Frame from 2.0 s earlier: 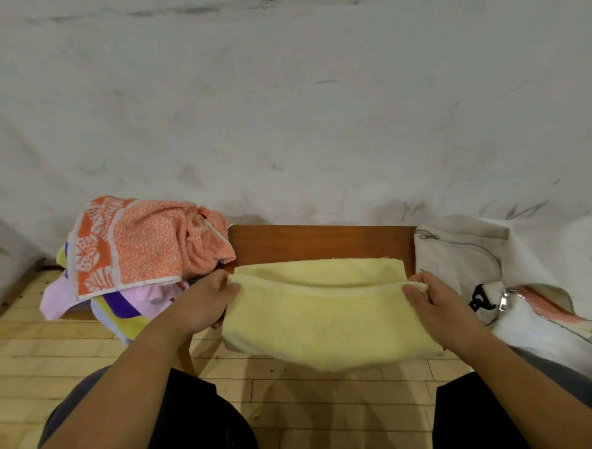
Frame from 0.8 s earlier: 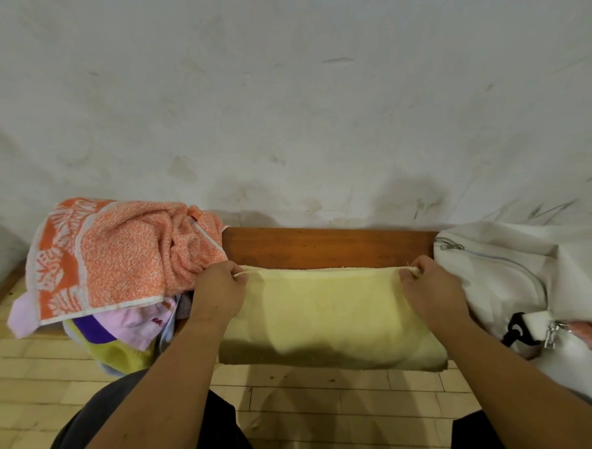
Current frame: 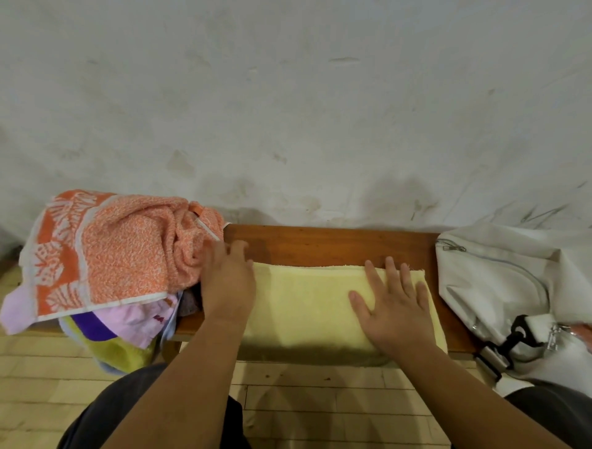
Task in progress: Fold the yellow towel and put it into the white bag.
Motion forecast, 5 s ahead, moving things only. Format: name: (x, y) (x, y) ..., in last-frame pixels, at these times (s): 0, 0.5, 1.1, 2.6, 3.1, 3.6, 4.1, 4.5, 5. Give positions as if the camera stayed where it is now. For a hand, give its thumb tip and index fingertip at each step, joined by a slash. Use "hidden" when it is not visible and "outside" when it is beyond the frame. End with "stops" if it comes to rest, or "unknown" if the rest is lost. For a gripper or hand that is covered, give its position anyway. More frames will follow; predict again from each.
yellow towel: (324, 313) (331, 302) (339, 298) (323, 286) (316, 293) (318, 295) (403, 313) outside outside
left hand: (249, 259)/(246, 248) (295, 273)/(264, 246) (311, 290)/(296, 255) (278, 250)/(284, 265) (283, 269)/(276, 253) (279, 278)/(270, 255) (374, 270)/(365, 276) (540, 337)/(540, 338) outside
right hand: (355, 291)/(370, 258) (359, 273)/(373, 243) (438, 328)/(450, 318) (296, 317)/(289, 295) (327, 293)/(339, 270) (336, 276)/(340, 280) (427, 288)/(424, 274) outside outside

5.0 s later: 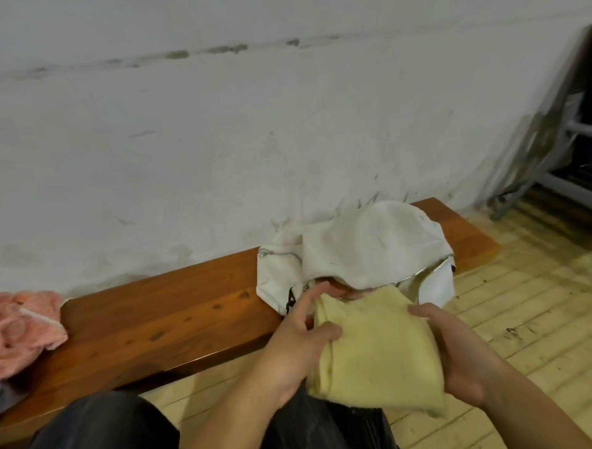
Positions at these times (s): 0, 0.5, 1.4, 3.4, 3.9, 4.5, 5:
yellow towel: (379, 352) (376, 328) (368, 302) hidden hidden (368, 275) (368, 275)
left hand: (342, 328)/(337, 284) (352, 309)/(348, 287) (325, 251)/(322, 241) unknown
right hand: (405, 307)/(388, 311) (372, 268)/(362, 258) (369, 250)/(375, 249) unknown

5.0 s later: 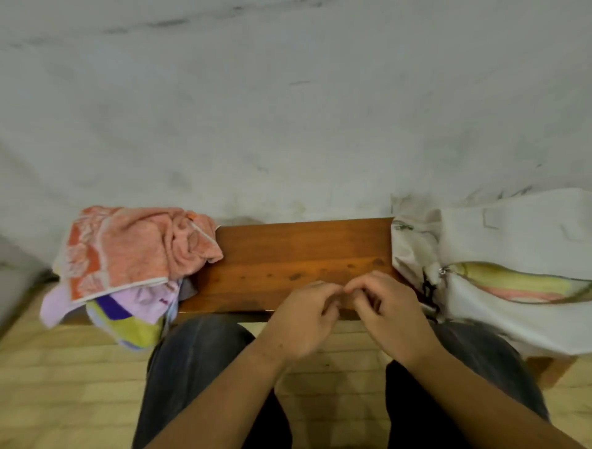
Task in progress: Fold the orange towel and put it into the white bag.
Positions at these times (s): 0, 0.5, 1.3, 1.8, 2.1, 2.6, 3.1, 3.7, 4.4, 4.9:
orange towel with leaf pattern: (139, 246) (139, 246) (274, 262) (282, 276) (292, 271) (319, 277) (311, 273) (321, 265) (310, 280) (288, 283)
left hand: (339, 302)/(354, 296) (129, 260)/(97, 248) (301, 279)/(301, 281) (266, 286)/(242, 275) (306, 287)/(285, 253) (303, 263)/(304, 238) (304, 323)/(323, 304) (255, 268)/(262, 264) (292, 276)/(289, 245) (263, 282)/(251, 260)
right hand: (356, 295)/(346, 297) (318, 305)/(307, 307) (296, 311)/(308, 267) (307, 298)/(308, 289) (292, 327)/(295, 292) (314, 329)/(320, 307) (322, 312)/(329, 261) (375, 300)/(366, 306) (321, 304)/(314, 277) (338, 289)/(331, 278)

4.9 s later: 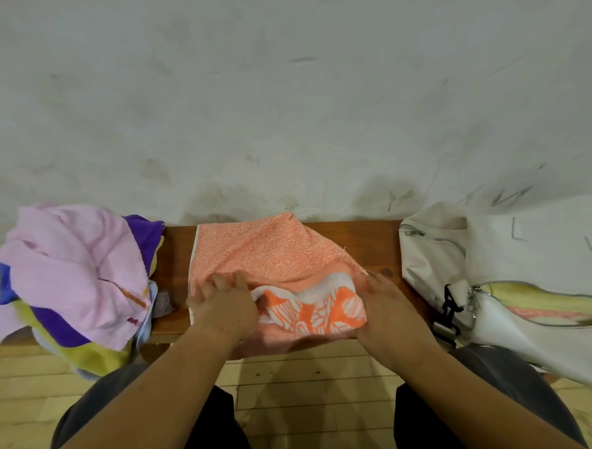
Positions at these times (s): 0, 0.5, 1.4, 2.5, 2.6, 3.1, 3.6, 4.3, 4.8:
orange towel with leaf pattern: (276, 282) (299, 284) (290, 277) (297, 278) (292, 278) (296, 279) (309, 278) (307, 285) (301, 295)
left hand: (254, 295)/(240, 267) (300, 303)/(303, 264) (282, 304)/(271, 257) (279, 298)/(272, 254) (282, 298)/(272, 255) (288, 309)/(273, 255) (290, 299)/(274, 252) (236, 273)/(242, 271) (210, 292)/(218, 278)
right hand: (345, 308)/(334, 292) (321, 289)/(318, 275) (320, 300)/(326, 281) (321, 272)/(318, 259) (300, 275)/(300, 271) (295, 242)/(296, 261) (350, 213)/(368, 195) (394, 295)/(391, 288) (397, 318)/(392, 294)

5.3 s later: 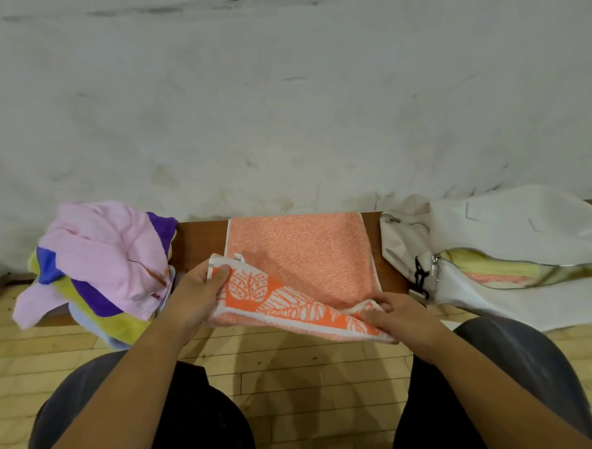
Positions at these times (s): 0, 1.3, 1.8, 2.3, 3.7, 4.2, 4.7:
orange towel with leaf pattern: (301, 276) (304, 279) (304, 270) (305, 268) (308, 275) (306, 262) (288, 186)
left hand: (226, 263)/(234, 265) (258, 257)/(260, 275) (257, 268)/(253, 293) (253, 239)/(255, 261) (237, 222)/(233, 224) (230, 211)/(228, 210) (172, 110)/(168, 95)
right hand: (360, 313)/(358, 306) (358, 275)/(362, 291) (364, 269)/(370, 286) (353, 235)/(348, 246) (352, 214)/(359, 219) (365, 198)/(363, 209) (389, 94)/(383, 94)

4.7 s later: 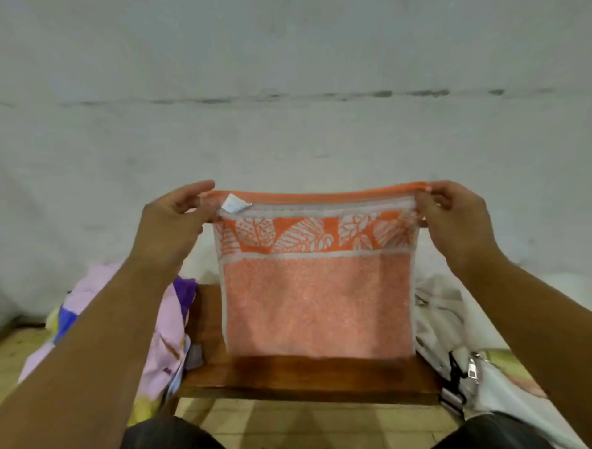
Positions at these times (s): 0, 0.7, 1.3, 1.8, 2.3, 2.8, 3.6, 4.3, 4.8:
orange towel with leaf pattern: (318, 273) (314, 347) (320, 359) (317, 376) (316, 364) (315, 367) (323, 365) (315, 352) (317, 353)
left hand: (216, 198)/(215, 185) (227, 410)/(221, 404) (224, 396)/(223, 400) (237, 389)/(239, 396) (259, 381)/(260, 358) (262, 385)/(259, 359) (244, 359)/(255, 365) (243, 313)/(246, 311) (243, 309)/(243, 308)
right hand: (420, 192)/(414, 192) (410, 382)/(410, 390) (410, 397)/(418, 406) (409, 399)/(412, 417) (394, 393)/(381, 393) (392, 411)/(384, 400) (431, 357)/(426, 370) (371, 297)/(374, 308) (373, 304)/(367, 304)

